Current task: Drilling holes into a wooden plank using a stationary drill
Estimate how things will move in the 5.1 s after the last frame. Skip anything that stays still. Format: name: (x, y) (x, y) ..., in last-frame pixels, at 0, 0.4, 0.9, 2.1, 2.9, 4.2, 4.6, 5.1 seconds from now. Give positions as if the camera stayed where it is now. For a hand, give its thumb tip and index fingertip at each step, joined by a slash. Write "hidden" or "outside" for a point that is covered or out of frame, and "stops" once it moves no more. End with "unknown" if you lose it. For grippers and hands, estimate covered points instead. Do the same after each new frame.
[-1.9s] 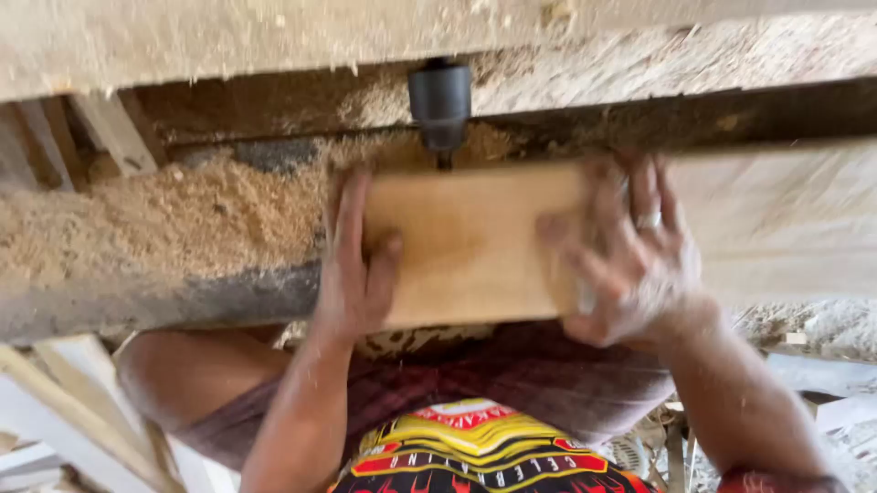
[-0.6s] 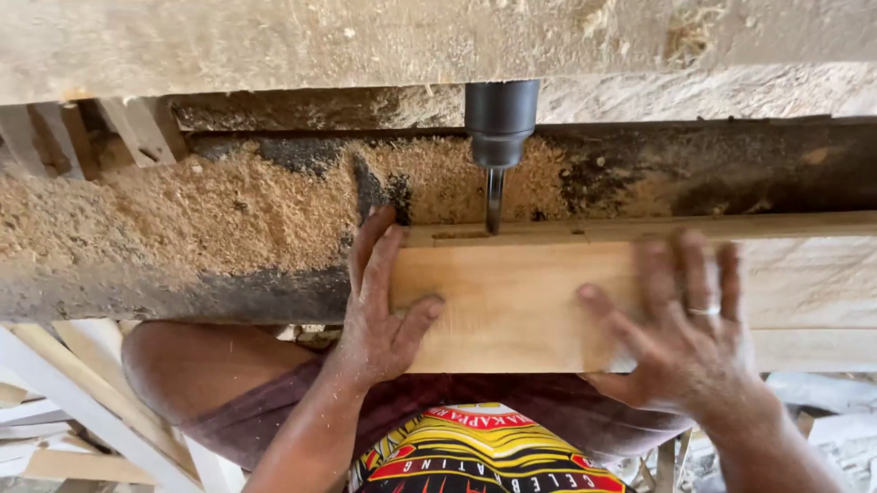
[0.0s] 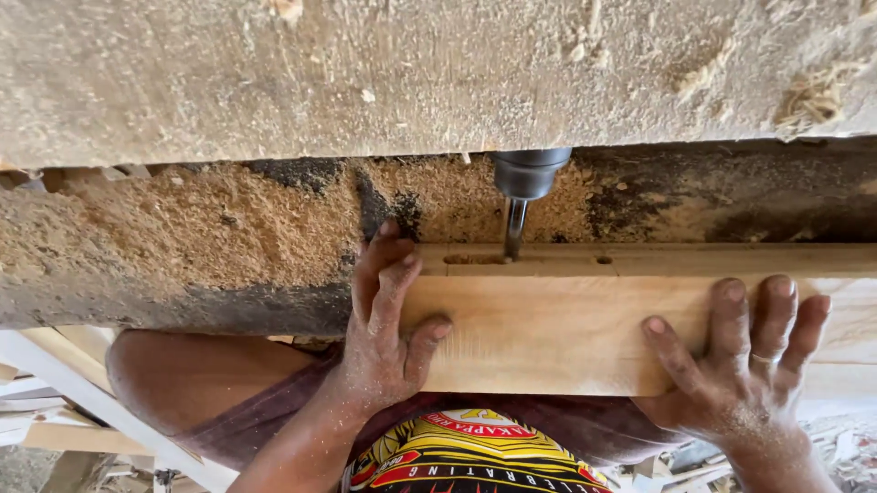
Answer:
long light wooden plank: (633, 323) (630, 319) (649, 317) (675, 327) (678, 321) (662, 355) (637, 327) (636, 321)
left hand: (453, 319)/(421, 259) (450, 315)/(423, 254) (455, 307)/(428, 243) (454, 318)/(430, 262) (456, 306)/(435, 257) (453, 349)/(414, 281) (459, 323)/(421, 274) (463, 316)/(424, 266)
right hand: (634, 343)/(648, 313) (614, 372)/(645, 307) (657, 331)/(645, 301) (647, 329)/(641, 301) (634, 330)/(604, 296) (627, 353)/(586, 330) (624, 347)/(591, 315) (630, 343)/(592, 311)

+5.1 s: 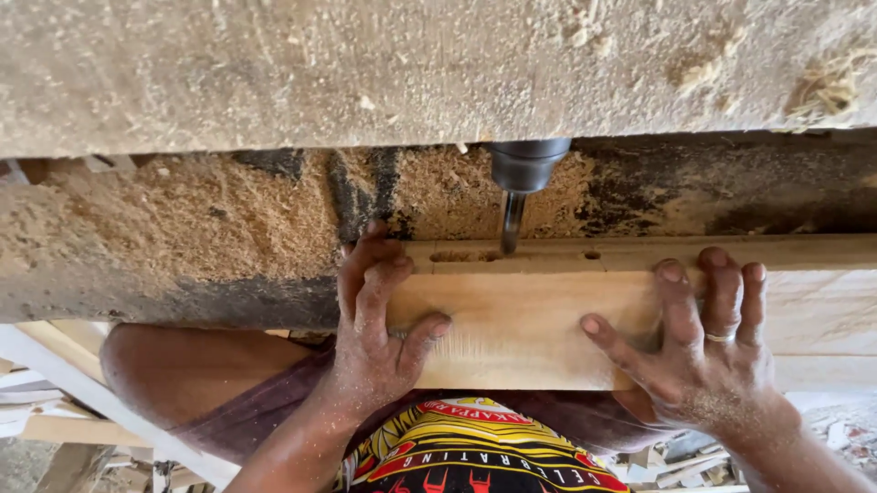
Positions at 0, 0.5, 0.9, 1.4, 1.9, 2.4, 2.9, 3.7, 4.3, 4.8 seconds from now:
long light wooden plank: (630, 316) (646, 332) (650, 317) (656, 304) (659, 285) (664, 300) (646, 340) (641, 318) stops
left hand: (452, 315)/(409, 264) (455, 322)/(415, 267) (458, 308)/(418, 257) (455, 291)/(416, 239) (451, 270)/(416, 212) (450, 266)/(386, 175) (437, 326)/(396, 264) (435, 312)/(399, 252) (439, 311)/(396, 238) (437, 297)/(407, 243)
right hand: (624, 338)/(585, 306) (629, 336)/(588, 313) (632, 339)/(592, 299) (627, 320)/(584, 288) (628, 307)/(592, 266) (633, 324)/(600, 269) (616, 353)/(574, 328) (603, 337)/(572, 310) (604, 332)/(568, 306) (606, 330)/(570, 300)

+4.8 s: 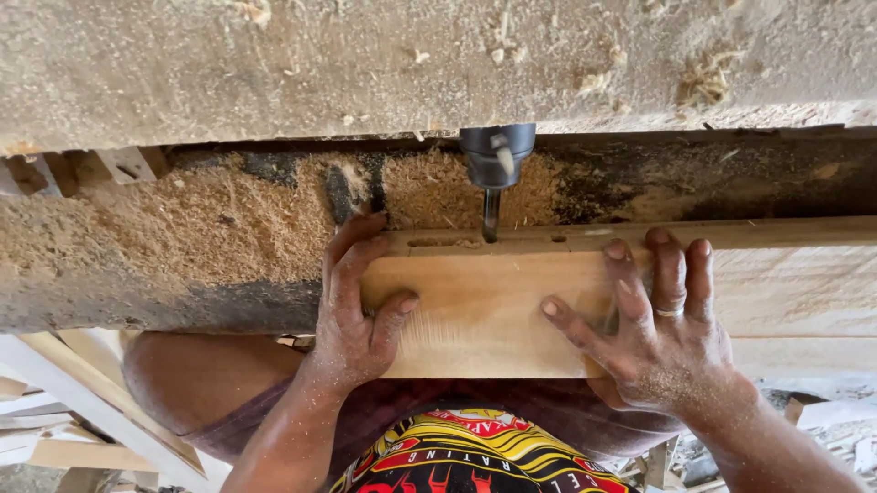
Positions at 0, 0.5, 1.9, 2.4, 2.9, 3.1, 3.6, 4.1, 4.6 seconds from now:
long light wooden plank: (612, 304) (609, 300) (616, 288) (619, 284) (647, 312) (651, 295) (638, 337) (594, 316) (588, 310)
left hand: (418, 292)/(389, 240) (413, 290)/(374, 227) (406, 326)/(402, 254) (416, 307)/(403, 239) (394, 328)/(419, 243) (379, 325)/(424, 211) (407, 371)/(418, 315) (401, 361)/(414, 303) (388, 355)/(414, 300)
right hand: (586, 327)/(547, 294) (583, 322)/(542, 290) (596, 311)/(552, 271) (600, 308)/(550, 263) (607, 351)/(553, 262) (625, 342)/(559, 247) (570, 393)/(588, 285) (620, 335)/(595, 303) (627, 326)/(593, 296)

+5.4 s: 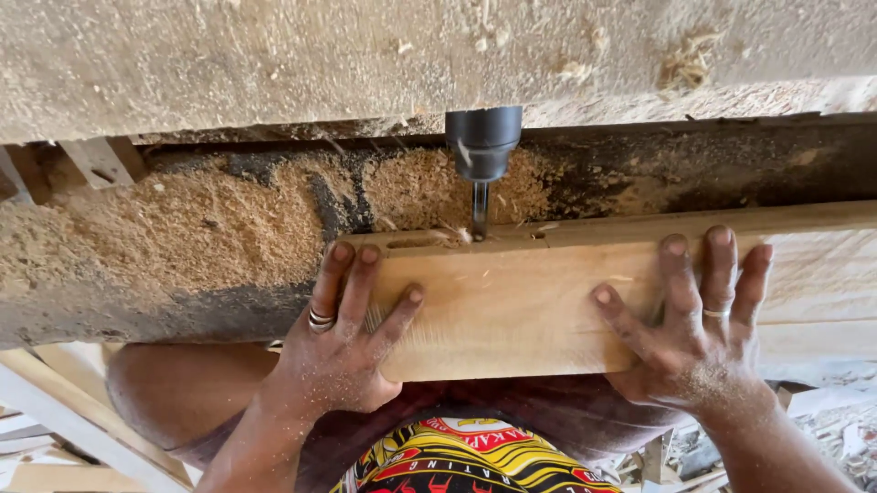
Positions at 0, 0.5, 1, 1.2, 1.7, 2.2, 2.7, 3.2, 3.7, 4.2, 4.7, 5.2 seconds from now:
long light wooden plank: (603, 297) (603, 286) (605, 270) (608, 262) (613, 256) (596, 308) (590, 294) (588, 298) (575, 290) stops
left hand: (390, 347)/(422, 288) (391, 339)/(420, 280) (379, 330)/(423, 260) (381, 318)/(426, 247) (389, 305)/(427, 233) (391, 357)/(422, 304) (393, 356)/(421, 298) (397, 355)/(421, 298) (397, 357)/(417, 291) (385, 349)/(413, 290) (400, 349)/(413, 291) (388, 347)/(413, 290)
right hand: (625, 311)/(596, 280) (618, 309)/(596, 271) (625, 286)/(599, 248) (633, 287)/(606, 234) (595, 303)/(610, 217) (613, 312)/(586, 287) (608, 306)/(578, 279) (610, 314)/(579, 284) (594, 318)/(577, 276) (591, 306)/(569, 278) (585, 316)/(569, 277) (592, 306)/(564, 279)

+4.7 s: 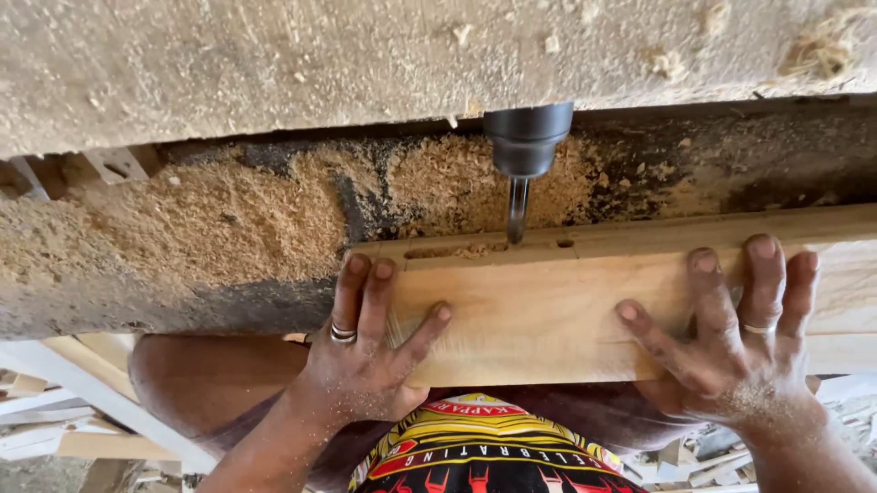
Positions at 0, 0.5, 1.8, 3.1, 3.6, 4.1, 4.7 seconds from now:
long light wooden plank: (618, 305) (626, 306) (647, 297) (644, 347) (611, 330) (601, 323) (601, 316)
left hand: (428, 362)/(446, 306) (415, 358)/(447, 307) (401, 345)/(454, 284) (413, 374)/(451, 339) (418, 385)/(441, 334) (405, 380)/(437, 324) (406, 370)/(441, 318)
right hand: (630, 332)/(619, 293) (638, 321)/(614, 297) (656, 338)/(633, 277) (628, 355)/(600, 309) (618, 338)/(594, 315) (620, 350)/(598, 315) (618, 345)/(601, 308)

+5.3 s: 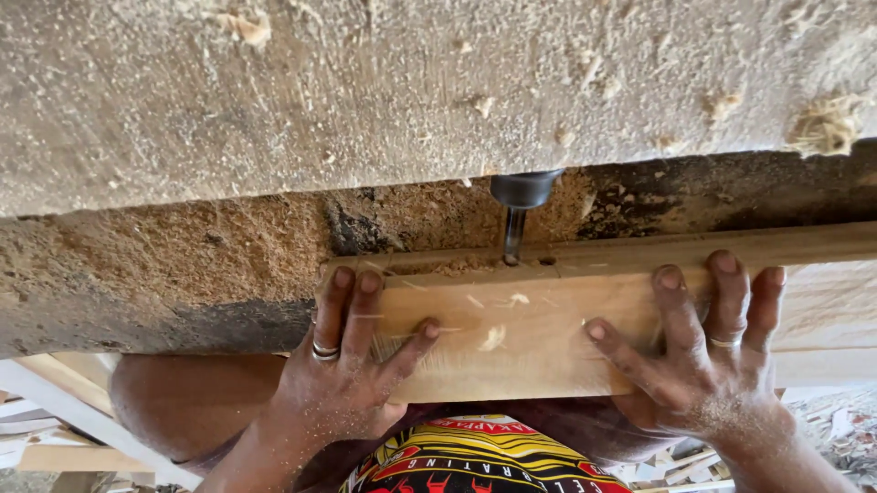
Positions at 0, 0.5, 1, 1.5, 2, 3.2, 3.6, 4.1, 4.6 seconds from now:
long light wooden plank: (608, 323) (611, 317) (617, 311) (626, 299) (625, 349) (599, 325) (602, 322) (610, 306) (621, 310)
left hand: (393, 380)/(435, 322) (391, 376)/(430, 318) (385, 361)/(434, 302) (384, 349)/(436, 280) (401, 384)/(444, 350) (390, 380)/(421, 331) (395, 378)/(425, 327) (380, 358)/(425, 302) (388, 363)/(429, 297)
right hand: (623, 338)/(587, 311) (615, 338)/(591, 302) (613, 338)/(602, 294) (625, 350)/(609, 279) (614, 366)/(590, 329) (589, 349)/(565, 316) (597, 343)/(571, 311) (600, 331)/(582, 291) (609, 339)/(591, 289)

